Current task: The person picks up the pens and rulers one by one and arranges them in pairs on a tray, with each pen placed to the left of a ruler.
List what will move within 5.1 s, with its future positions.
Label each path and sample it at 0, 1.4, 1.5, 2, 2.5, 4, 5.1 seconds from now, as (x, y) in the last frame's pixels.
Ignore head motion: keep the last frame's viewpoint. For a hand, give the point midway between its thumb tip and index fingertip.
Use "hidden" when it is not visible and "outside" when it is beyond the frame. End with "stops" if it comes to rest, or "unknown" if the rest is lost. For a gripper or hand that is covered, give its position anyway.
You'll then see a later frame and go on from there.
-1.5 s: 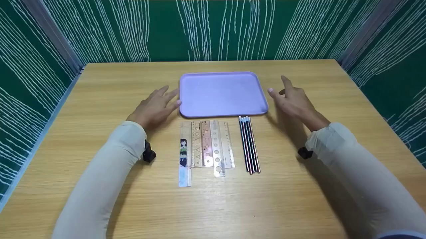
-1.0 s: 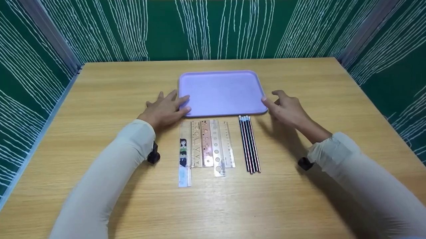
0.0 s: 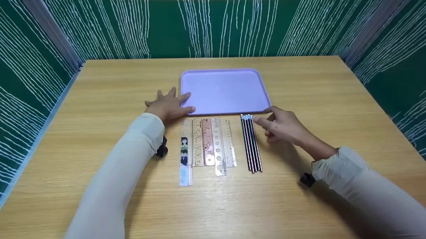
right hand: (266, 115) (259, 132) (259, 133) (260, 135) (260, 136) (264, 133) (266, 132)

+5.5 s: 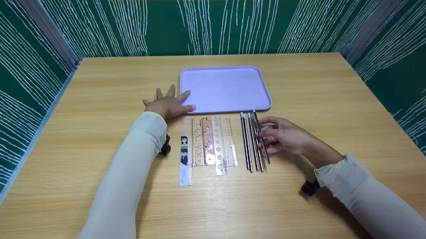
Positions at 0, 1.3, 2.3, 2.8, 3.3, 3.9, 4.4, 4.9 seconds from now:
dark striped pencil: (261, 136) (237, 113) (217, 102) (210, 97) (208, 93) (205, 90) (201, 90) (198, 89)
right hand: (267, 128) (244, 109) (224, 98) (217, 93) (216, 88) (212, 87) (209, 86) (207, 86)

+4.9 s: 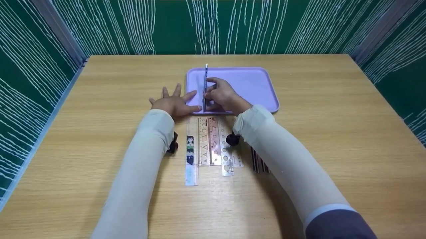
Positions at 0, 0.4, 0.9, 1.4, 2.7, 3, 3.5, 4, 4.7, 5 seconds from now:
right hand: (213, 86) (212, 91) (212, 93) (212, 94) (221, 91) (225, 94) (231, 103) (240, 111) (242, 117) (243, 120)

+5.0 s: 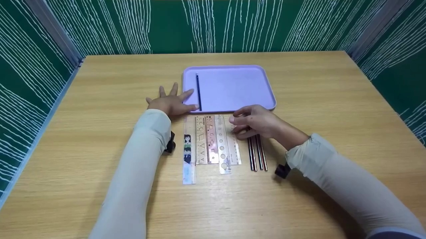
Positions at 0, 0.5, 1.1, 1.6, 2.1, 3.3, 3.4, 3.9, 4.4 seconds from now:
right hand: (240, 118) (239, 122) (239, 126) (240, 130) stops

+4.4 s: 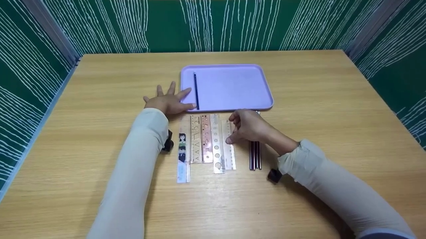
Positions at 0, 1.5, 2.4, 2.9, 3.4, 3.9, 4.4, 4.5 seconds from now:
short clear ruler: (228, 145) (231, 130) (230, 120) (223, 111) (218, 99) (214, 92) (210, 91) (209, 91)
right hand: (237, 131) (239, 118) (236, 112) (230, 106) (226, 94) (221, 88) (218, 87) (218, 87)

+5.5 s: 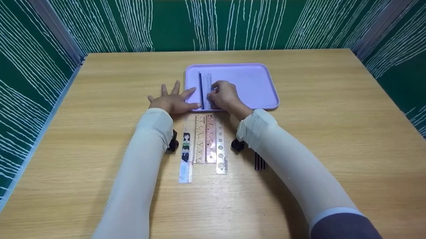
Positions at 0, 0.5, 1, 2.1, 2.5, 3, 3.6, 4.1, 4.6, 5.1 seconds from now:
right hand: (218, 91) (217, 91) (217, 93) (227, 89) (233, 88) (253, 93) (270, 102) (275, 108) (273, 113) (270, 118)

